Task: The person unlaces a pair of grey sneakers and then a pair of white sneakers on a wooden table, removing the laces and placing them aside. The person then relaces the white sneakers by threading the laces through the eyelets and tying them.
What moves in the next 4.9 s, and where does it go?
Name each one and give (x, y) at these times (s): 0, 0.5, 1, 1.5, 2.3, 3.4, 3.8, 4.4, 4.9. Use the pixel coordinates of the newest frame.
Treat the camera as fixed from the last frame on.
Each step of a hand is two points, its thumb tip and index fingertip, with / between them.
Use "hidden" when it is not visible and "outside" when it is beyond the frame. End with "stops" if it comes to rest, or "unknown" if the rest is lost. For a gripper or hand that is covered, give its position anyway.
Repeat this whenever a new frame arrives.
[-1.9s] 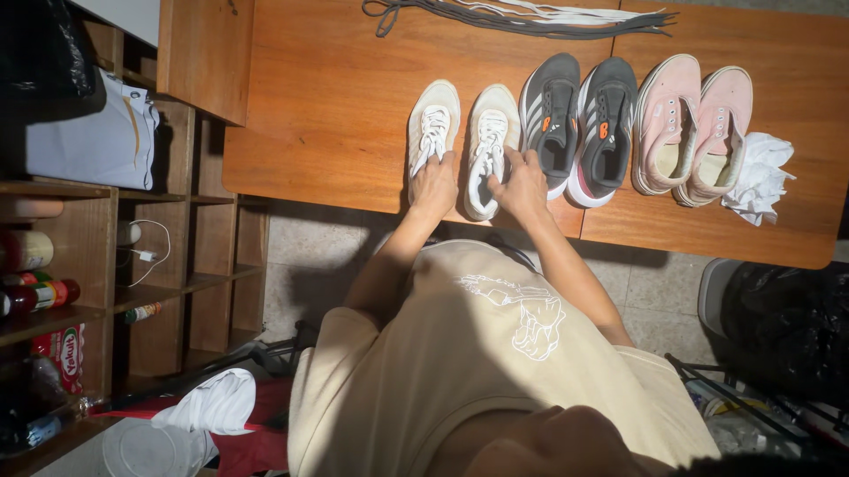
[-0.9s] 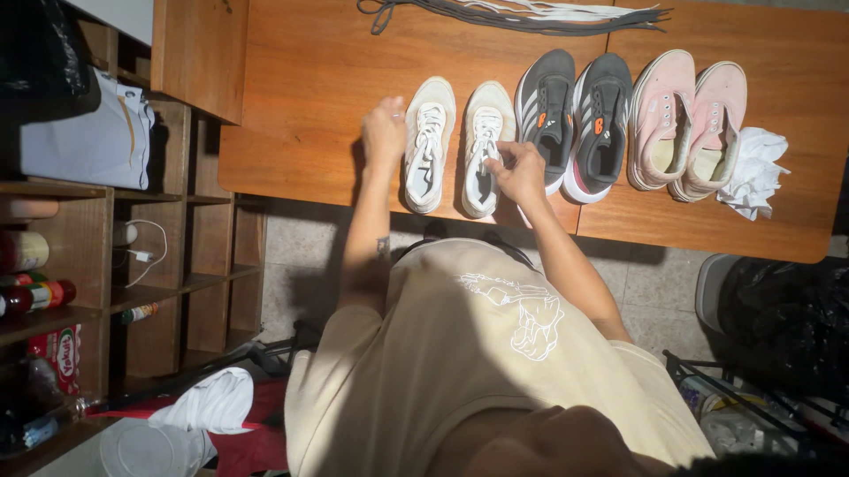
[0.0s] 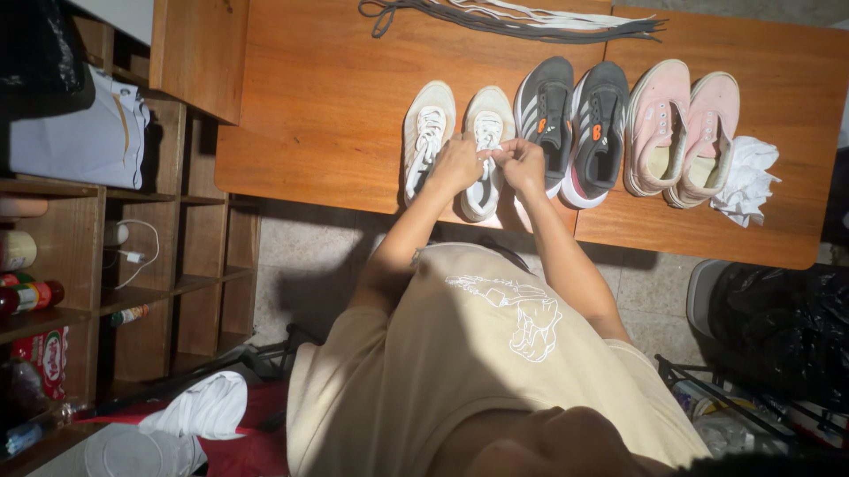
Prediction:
left hand: (486, 151)/(471, 140) (470, 140)/(469, 136) (475, 171)/(482, 137) (467, 123)/(478, 121) (477, 171)/(471, 139) (470, 170)/(467, 135) stops
right hand: (496, 150)/(499, 149) (498, 143)/(502, 140) (485, 176)/(498, 133) (483, 173)/(497, 135) (496, 143)/(499, 143) (518, 150)/(521, 136) (497, 149)/(507, 151) (495, 146)/(506, 151) (532, 128)/(536, 131)

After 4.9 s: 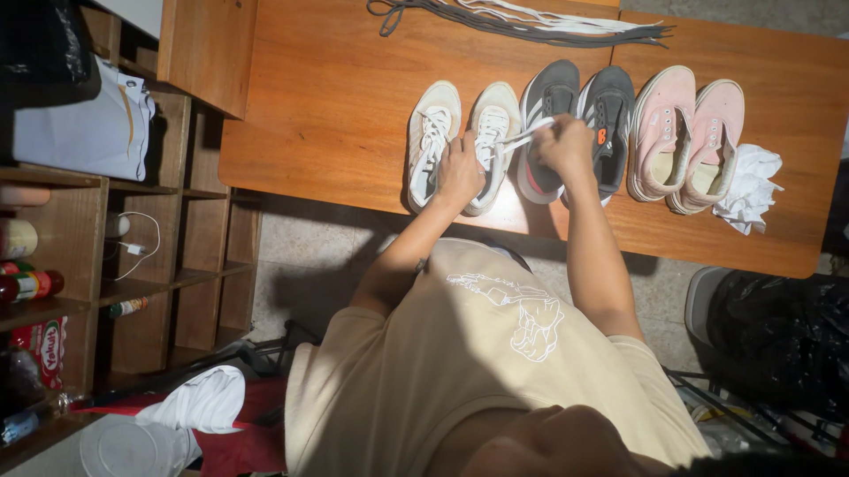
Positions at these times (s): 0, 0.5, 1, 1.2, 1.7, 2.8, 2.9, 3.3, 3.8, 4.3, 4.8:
white shoelace: (504, 138) (492, 136) (497, 134) (494, 136) (481, 130) (504, 123) (504, 122) (495, 132) (495, 134) (492, 138) (489, 140)
left hand: (476, 167)/(472, 134) (477, 167)/(474, 132) (476, 165)/(470, 145) (481, 161)/(476, 134) (489, 169)/(479, 159) (485, 173)/(477, 166) (485, 173)/(477, 167) (482, 158)/(484, 149) (488, 141)/(480, 143) (482, 138)/(483, 144) (485, 171)/(473, 157)
right hand: (540, 130)/(545, 132) (502, 150)/(508, 152) (513, 150)/(522, 146) (510, 154)/(515, 152) (487, 162)/(492, 158) (550, 124)/(555, 112) (544, 130)/(562, 109) (515, 156)/(538, 122) (496, 165)/(504, 146) (507, 165)/(512, 153) (504, 164)/(508, 150)

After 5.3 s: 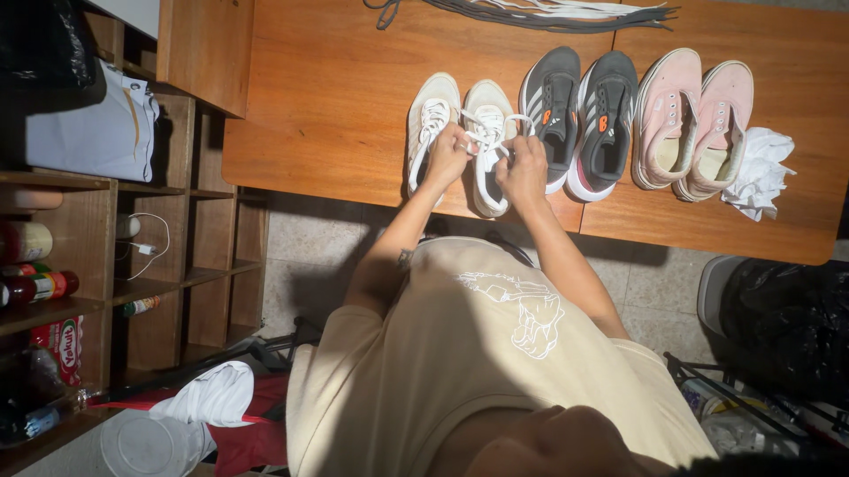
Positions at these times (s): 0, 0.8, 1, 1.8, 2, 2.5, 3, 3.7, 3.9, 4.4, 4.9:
white sneaker: (490, 147) (484, 150) (484, 145) (494, 121) (496, 121) (496, 130) (498, 132) (493, 133) (515, 131) (500, 134) (488, 147)
white shoelace: (488, 135) (484, 137) (486, 136) (520, 134) (517, 133) (494, 148) (489, 150) (485, 154) (490, 151) (492, 144) (488, 139)
left hand: (467, 136)/(468, 139) (472, 150)/(469, 151) (467, 147)/(473, 141) (511, 171)/(517, 160) (505, 166)/(509, 158) (456, 139)/(459, 140) (462, 147)/(449, 137) (458, 178)/(463, 175) (400, 147)/(411, 151) (444, 154)/(448, 130) (475, 150)/(473, 143)
right hand: (505, 159)/(507, 146) (499, 161)/(503, 148) (508, 155)/(511, 142) (509, 153)/(524, 143) (514, 153)/(527, 143) (516, 166)/(525, 151) (516, 166)/(524, 154) (509, 171)/(518, 162) (529, 161)/(536, 158) (521, 156)/(528, 152) (507, 155)/(516, 148)

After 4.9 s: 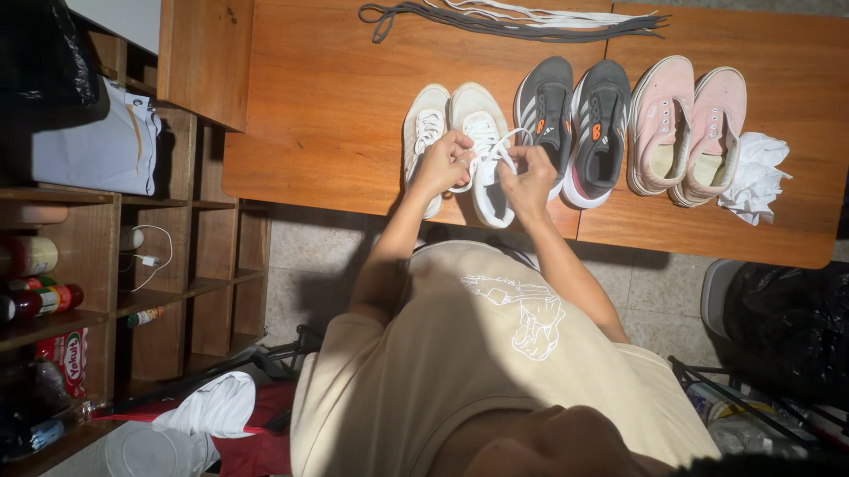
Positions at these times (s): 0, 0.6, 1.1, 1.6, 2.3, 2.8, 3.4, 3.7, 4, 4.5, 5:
white sneaker: (484, 154) (483, 155) (479, 152) (480, 153) (481, 155) (481, 154) (478, 163) (480, 160) (479, 162) (480, 160) (483, 134)
white shoelace: (484, 146) (483, 149) (478, 145) (479, 147) (478, 149) (474, 149) (472, 153) (460, 146) (450, 143) (474, 141) (478, 128)
left hand: (472, 157)/(470, 150) (467, 167)/(469, 163) (467, 147)/(460, 147) (470, 149)/(464, 155) (469, 159)/(468, 151) (456, 142)/(449, 119) (454, 159)/(455, 158) (406, 113)/(410, 113) (389, 109)/(385, 104) (482, 188)/(483, 173) (487, 173)/(479, 156)
right hand: (503, 161)/(511, 154) (498, 164)/(506, 159) (499, 167)/(503, 160) (500, 166)/(504, 157) (501, 168)/(506, 159) (502, 170)/(504, 162) (494, 170)/(499, 160) (498, 169)/(500, 159) (492, 171)/(499, 159) (491, 158)/(499, 152) (492, 137)/(489, 138)

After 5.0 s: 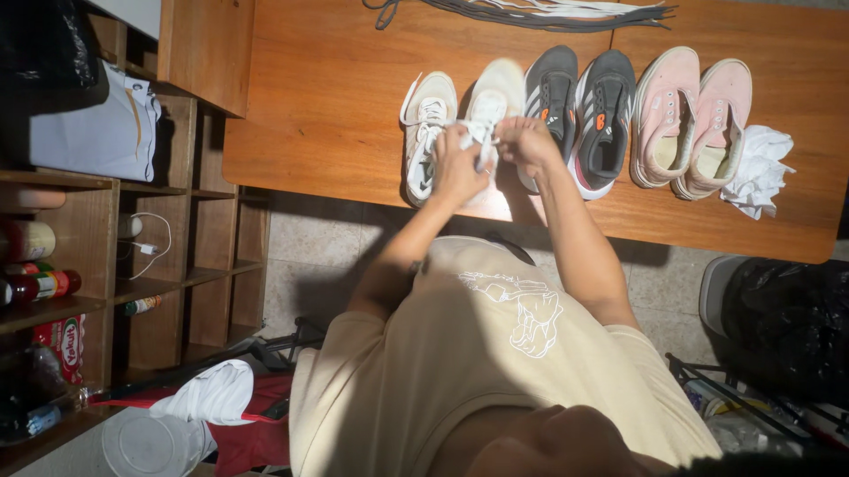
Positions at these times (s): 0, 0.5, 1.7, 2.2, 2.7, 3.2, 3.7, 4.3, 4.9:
white sneaker: (490, 127) (491, 127) (492, 158) (493, 148) (488, 148) (496, 137) (503, 127) (509, 125) (526, 114)
white shoelace: (484, 122) (488, 96) (484, 120) (504, 89) (490, 103) (496, 99) (518, 100) (519, 116) (519, 116)
left hand: (492, 166)/(485, 150) (474, 134)/(476, 125) (486, 129)/(493, 136) (471, 118)/(482, 126) (476, 134)/(481, 133) (483, 139)/(484, 131) (477, 160)/(479, 146) (484, 177)/(489, 163) (505, 165)/(495, 152)
right hand: (498, 131)/(496, 131) (517, 91)/(513, 82) (498, 119)/(484, 114) (549, 46)/(547, 46) (519, 102)/(504, 79) (523, 88)/(522, 87) (613, 54)/(612, 57) (496, 156)/(517, 152) (519, 152)/(532, 142)

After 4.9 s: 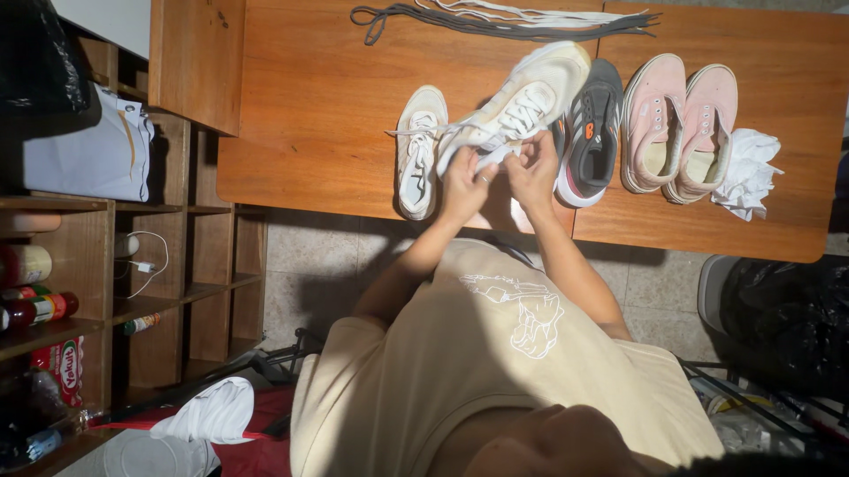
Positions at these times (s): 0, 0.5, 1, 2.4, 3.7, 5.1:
white sneaker: (515, 117) (518, 116) (508, 122) (489, 127) (490, 128) (489, 136)
white shoelace: (515, 119) (509, 119) (502, 126) (503, 138) (494, 145) (485, 140)
left hand: (497, 168)/(486, 155) (471, 130)/(491, 124) (483, 149)/(490, 126) (491, 168)/(495, 154) (489, 172)/(498, 157) (486, 174)/(493, 159)

